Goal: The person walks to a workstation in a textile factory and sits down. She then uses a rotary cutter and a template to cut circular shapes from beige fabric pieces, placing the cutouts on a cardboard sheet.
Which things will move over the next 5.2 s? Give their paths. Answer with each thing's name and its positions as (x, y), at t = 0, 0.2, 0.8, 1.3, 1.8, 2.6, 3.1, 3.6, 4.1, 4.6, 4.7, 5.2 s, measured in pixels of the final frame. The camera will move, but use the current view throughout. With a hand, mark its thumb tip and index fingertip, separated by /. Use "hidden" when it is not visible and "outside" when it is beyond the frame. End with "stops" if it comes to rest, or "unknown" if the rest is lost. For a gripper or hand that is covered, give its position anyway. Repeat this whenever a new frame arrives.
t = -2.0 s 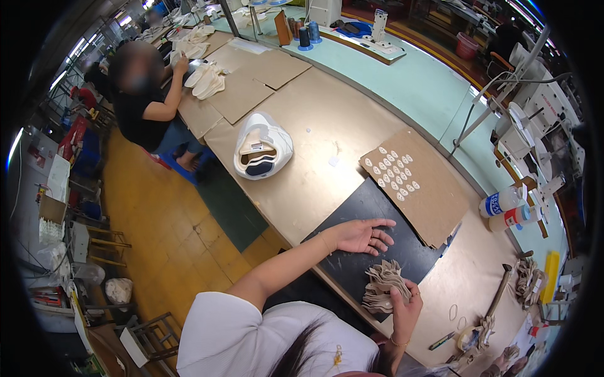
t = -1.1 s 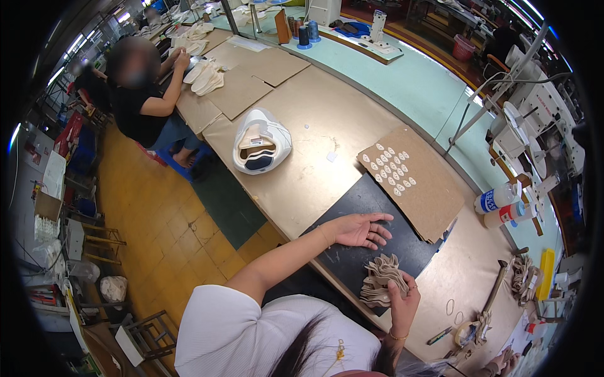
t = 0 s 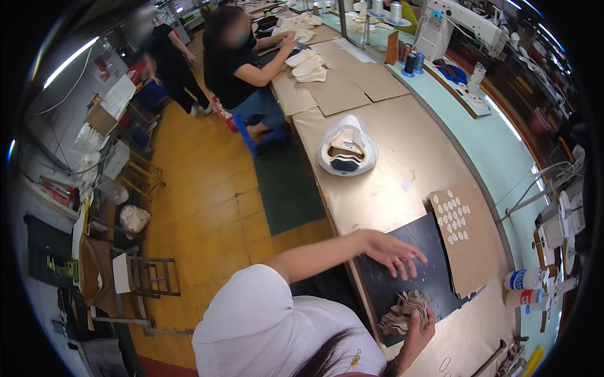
bundle of beige fabric pieces: (404, 313) (404, 312) (407, 314) (402, 314) (405, 312) (408, 297) stops
left hand: (411, 255)/(422, 258) (309, 144)/(321, 137) (324, 251)/(319, 252) (285, 181)/(282, 183) (282, 141)/(288, 142) (336, 249)/(334, 248) (328, 250)/(326, 250) (304, 259)/(304, 258) (314, 255)/(315, 253) (301, 257)/(303, 255) (291, 264)/(293, 260) (296, 260)/(297, 257)
right hand: (414, 310)/(421, 306) (416, 308)/(423, 303) (419, 310)/(424, 305) (417, 305)/(419, 296) (420, 308)/(422, 299) (434, 299)/(431, 289) (433, 297)/(430, 291) (430, 299)/(432, 297) (432, 302)/(434, 297) stops

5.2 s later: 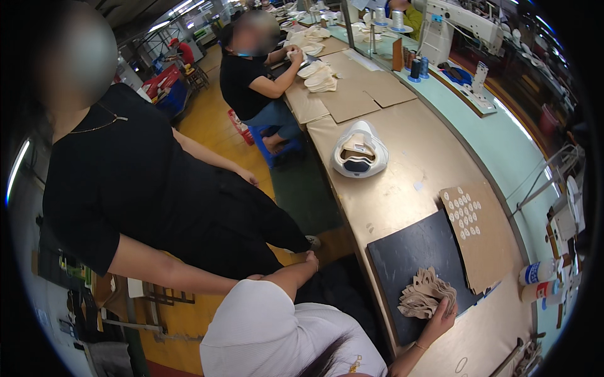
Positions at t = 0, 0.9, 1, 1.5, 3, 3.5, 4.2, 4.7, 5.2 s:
bundle of beige fabric pieces: (427, 294) (433, 294) (431, 291) (435, 290) (428, 303) stops
left hand: (315, 265)/(316, 262) (314, 266)/(317, 264) (309, 270)/(308, 268) (431, 238)/(454, 200) (440, 284)/(439, 281) stops

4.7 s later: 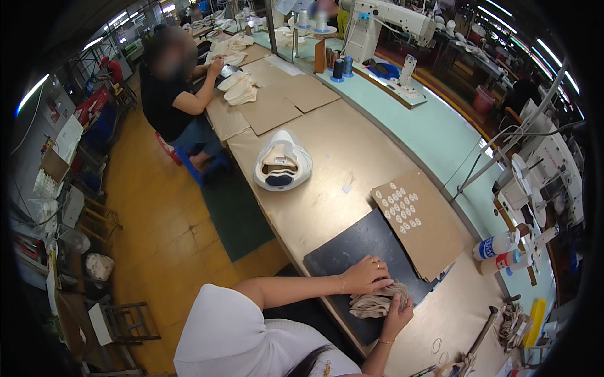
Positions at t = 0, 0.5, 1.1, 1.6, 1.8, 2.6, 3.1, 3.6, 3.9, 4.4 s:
bundle of beige fabric pieces: (378, 301) (379, 300) (379, 300) (378, 301) (379, 301) (449, 344) (458, 348) (444, 316) (437, 320) (441, 316)
right hand: (396, 294)/(398, 292) (398, 295)/(398, 293) (396, 294)/(400, 289) (396, 289)/(398, 292) (397, 291)/(399, 294) (463, 336)/(470, 345) (464, 346)/(463, 356) (466, 323)/(460, 319) (459, 320)/(453, 322) (456, 328)/(465, 328)

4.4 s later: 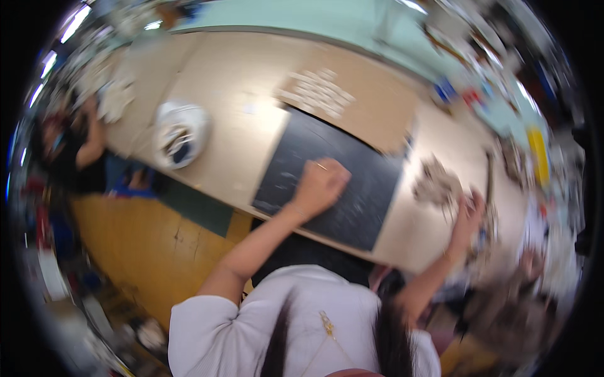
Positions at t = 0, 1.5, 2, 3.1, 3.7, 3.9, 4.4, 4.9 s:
cardboard sheet with white ovals: (349, 97) (339, 110) stops
small dark thread snips: hidden (460, 249) (462, 213) (343, 154) (349, 155) (345, 155) (341, 150) (347, 152)
left hand: (346, 177)/(344, 176) (374, 185)/(371, 160) (377, 205)/(376, 174) (343, 201)/(344, 176) stops
right hand: (462, 194)/(471, 190) (453, 241)/(463, 240) (455, 207)/(465, 195) (354, 157)/(350, 153) (354, 159)/(357, 153) (350, 158)/(353, 153) (352, 150)/(351, 148) (349, 148)/(346, 151)

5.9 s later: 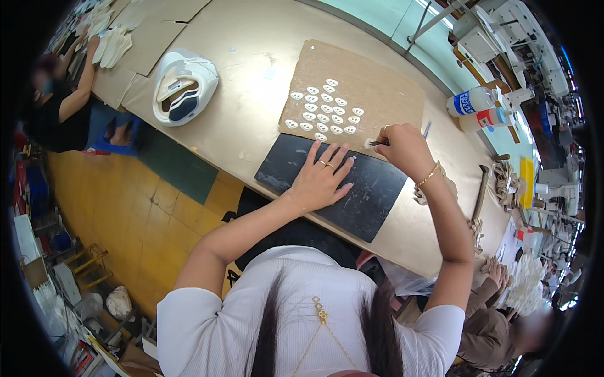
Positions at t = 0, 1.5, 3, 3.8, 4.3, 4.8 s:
small dark thread snips: (378, 143) (376, 163) (372, 158) (372, 158) (412, 172) (446, 210)
small white oval label: (369, 143) (371, 148) (368, 144) (369, 144) (421, 155) (466, 202)
right hand: (378, 149)/(383, 146) (371, 160)/(377, 157) (367, 154)/(374, 151) (368, 155)/(374, 152) (421, 169)/(415, 165) (458, 211)/(456, 204)

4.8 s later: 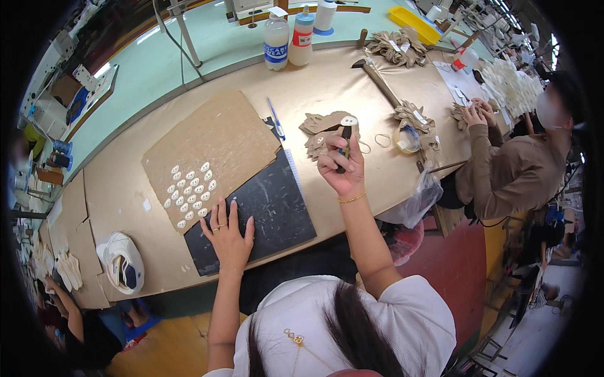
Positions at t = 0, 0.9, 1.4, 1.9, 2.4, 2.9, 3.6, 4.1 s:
small dark thread snips: (343, 147) (319, 152) (363, 140) (370, 157) (376, 173) (381, 154) (290, 155) (290, 148)
small white oval label: (349, 121) (305, 139) (344, 154) (372, 165) hidden hidden hidden hidden
left hand: (249, 220)/(233, 204) (252, 219)/(234, 203) (249, 221)/(232, 204) (245, 221)/(229, 204) (242, 221)/(227, 203) (230, 202)/(222, 190) (265, 167)/(257, 157) (273, 159)/(270, 160)
right hand: (356, 134)/(344, 133) (309, 151)/(315, 143) (355, 136)/(361, 137) (375, 170)/(378, 168) (372, 172)/(378, 173) (375, 154)/(375, 152) (288, 156)/(291, 153) (287, 153)/(291, 149)

